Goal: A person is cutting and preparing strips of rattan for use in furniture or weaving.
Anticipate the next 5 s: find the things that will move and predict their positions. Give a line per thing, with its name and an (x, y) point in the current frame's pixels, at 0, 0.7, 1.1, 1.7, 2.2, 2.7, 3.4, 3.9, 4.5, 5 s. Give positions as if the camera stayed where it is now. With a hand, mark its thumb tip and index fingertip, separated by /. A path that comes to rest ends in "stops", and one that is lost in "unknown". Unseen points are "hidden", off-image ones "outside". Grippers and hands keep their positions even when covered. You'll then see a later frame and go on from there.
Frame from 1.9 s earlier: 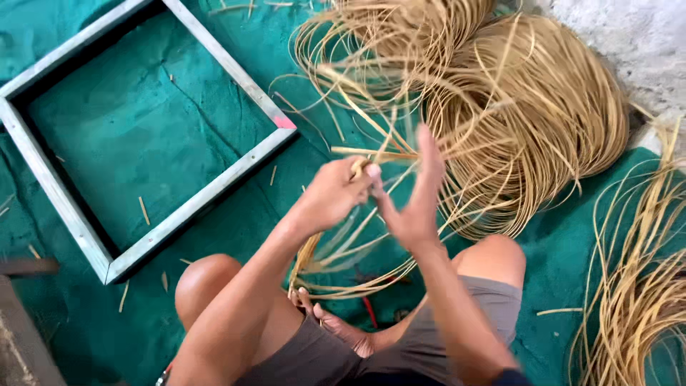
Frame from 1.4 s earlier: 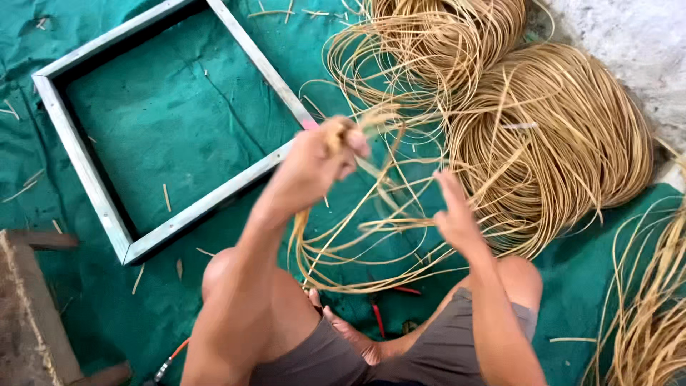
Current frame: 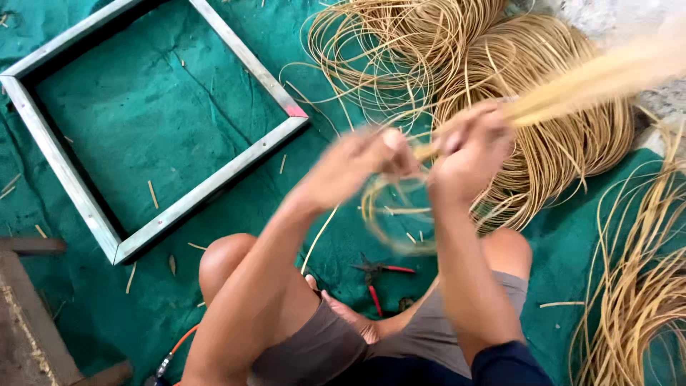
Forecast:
bunch of rattan strips: (439, 145) (319, 125) (364, 157) (322, 130) (273, 136) (330, 136) (351, 150) (336, 149) (347, 140) (377, 132)
left hand: (397, 136)/(409, 162) (311, 69)/(330, 82) (366, 105)/(375, 118) (348, 96)/(357, 110) (294, 82)/(300, 93) (350, 128)/(350, 146) (362, 147)/(367, 164) (353, 97)/(362, 115) (376, 125)/(375, 146) (385, 129)/(393, 134)
right hand: (471, 129)/(459, 125) (430, 209)/(437, 208) (367, 194)/(358, 210) (422, 170)/(426, 156) (441, 160)/(439, 170) (380, 200)/(385, 166) (382, 151)/(388, 137) (366, 180)/(373, 169) (393, 140)/(398, 101) (414, 117)/(397, 112)

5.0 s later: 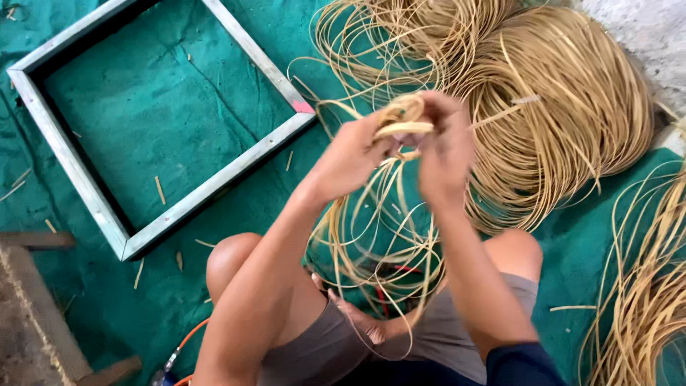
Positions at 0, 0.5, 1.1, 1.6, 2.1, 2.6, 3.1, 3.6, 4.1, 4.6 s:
bunch of rattan strips: (386, 134) (240, 173) (386, 147) (364, 141) (422, 169) (351, 140) (351, 160) (365, 154) (306, 128) (326, 151)
left hand: (394, 131)/(403, 136) (82, 123)/(59, 113) (406, 152)/(396, 150) (401, 121)/(389, 76) (368, 87)/(387, 83) (343, 78)/(365, 96) (367, 99)/(373, 113) (393, 133)/(391, 158) (292, 60)/(315, 82) (342, 84)/(351, 99)
right hand: (425, 118)/(407, 113) (394, 197)/(387, 196) (402, 121)/(383, 116) (383, 171)/(375, 179) (470, 167)/(444, 175) (479, 183)/(507, 173) (368, 242)/(372, 241) (396, 148)/(396, 134) (418, 155)/(406, 117) (344, 231)/(348, 221)

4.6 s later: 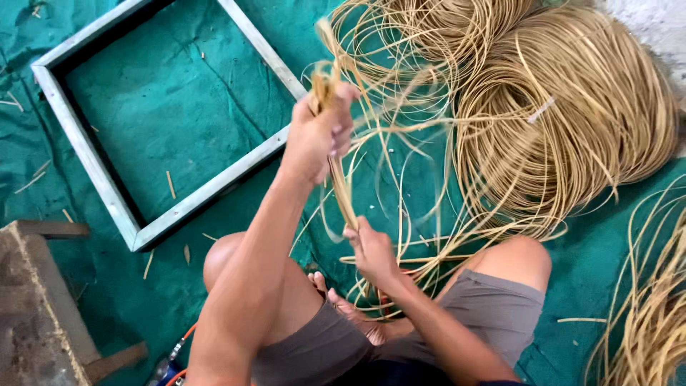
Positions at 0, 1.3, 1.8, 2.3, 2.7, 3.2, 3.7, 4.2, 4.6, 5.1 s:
bunch of rattan strips: (332, 150) (329, 133) (365, 130) (396, 177) (395, 182) (402, 173) (407, 176) (413, 183) (415, 189) (419, 199)
red-handled snips: (384, 284) (387, 275) (389, 267) (456, 162) (450, 159) (465, 166) (460, 159) (455, 160) (458, 173) (464, 175)
left hand: (348, 84)/(358, 99) (357, 108)/(371, 107) (391, 113)/(389, 126) (422, 202)/(412, 193) (429, 205)/(412, 195) (420, 186)/(417, 188) (427, 207)/(412, 202) (437, 208)/(421, 204) (441, 209)/(424, 209) (448, 227)/(425, 230)
right hand: (349, 231)/(354, 221) (369, 280)/(376, 273) (384, 281)/(385, 254) (427, 182)/(445, 160) (412, 169)/(439, 149) (422, 179)/(451, 146) (429, 187)/(436, 140) (423, 187)/(429, 143) (432, 199)/(431, 165) (439, 214)/(433, 181)

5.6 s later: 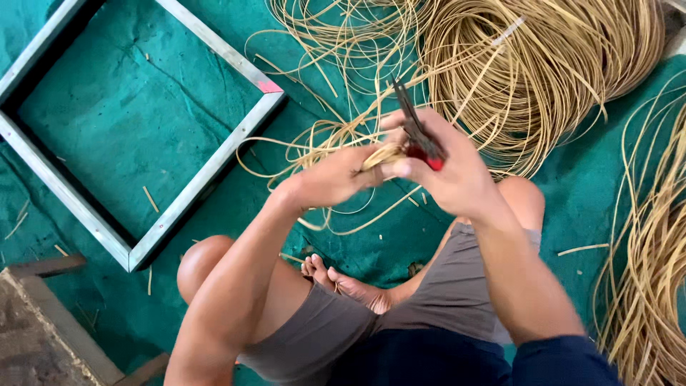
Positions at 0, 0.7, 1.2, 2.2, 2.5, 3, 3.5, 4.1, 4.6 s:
bunch of rattan strips: (370, 161) (362, 158) (365, 165) (359, 131) (359, 143) (365, 153) (318, 140) (408, 152) (319, 135)
red-handled snips: (420, 136) (398, 199) (394, 184) (400, 182) (414, 169) (446, 208) (415, 227) (392, 242) (392, 242)
left hand: (399, 167)/(393, 160) (382, 159)/(401, 137) (379, 169)/(410, 152) (389, 131)/(380, 125) (380, 145)/(380, 133) (392, 154)/(398, 147) (339, 86)/(346, 111) (385, 146)/(394, 118) (265, 51)/(281, 54)
right hand: (392, 166)/(388, 121) (398, 207)/(373, 196) (403, 194)/(376, 177) (395, 185)/(382, 173) (407, 162)/(386, 163) (469, 190)/(430, 196) (380, 229)/(378, 219) (444, 113)/(429, 113) (529, 196)/(512, 215)

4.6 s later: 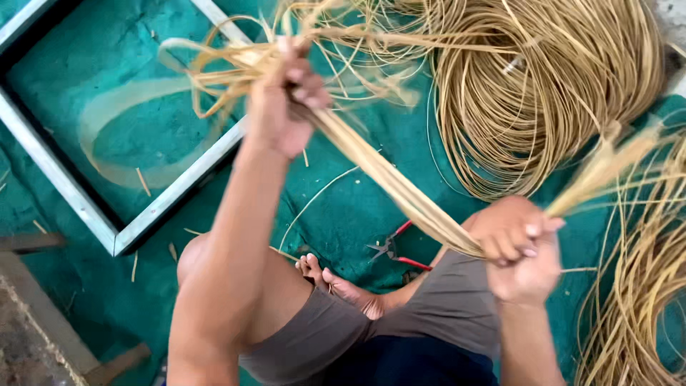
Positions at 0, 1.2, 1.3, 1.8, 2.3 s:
bunch of rattan strips: (343, 137) (235, 102) (212, 106) (281, 129) (196, 113)
left hand: (298, 47)/(314, 52) (229, 42)/(250, 58) (196, 33)/(222, 51) (308, 85)/(318, 109) (163, 45)/(181, 59)
right hand: (543, 219)/(525, 236) (464, 132)/(455, 116) (473, 152)/(459, 141) (355, 70)/(357, 34) (457, 111)/(455, 96)

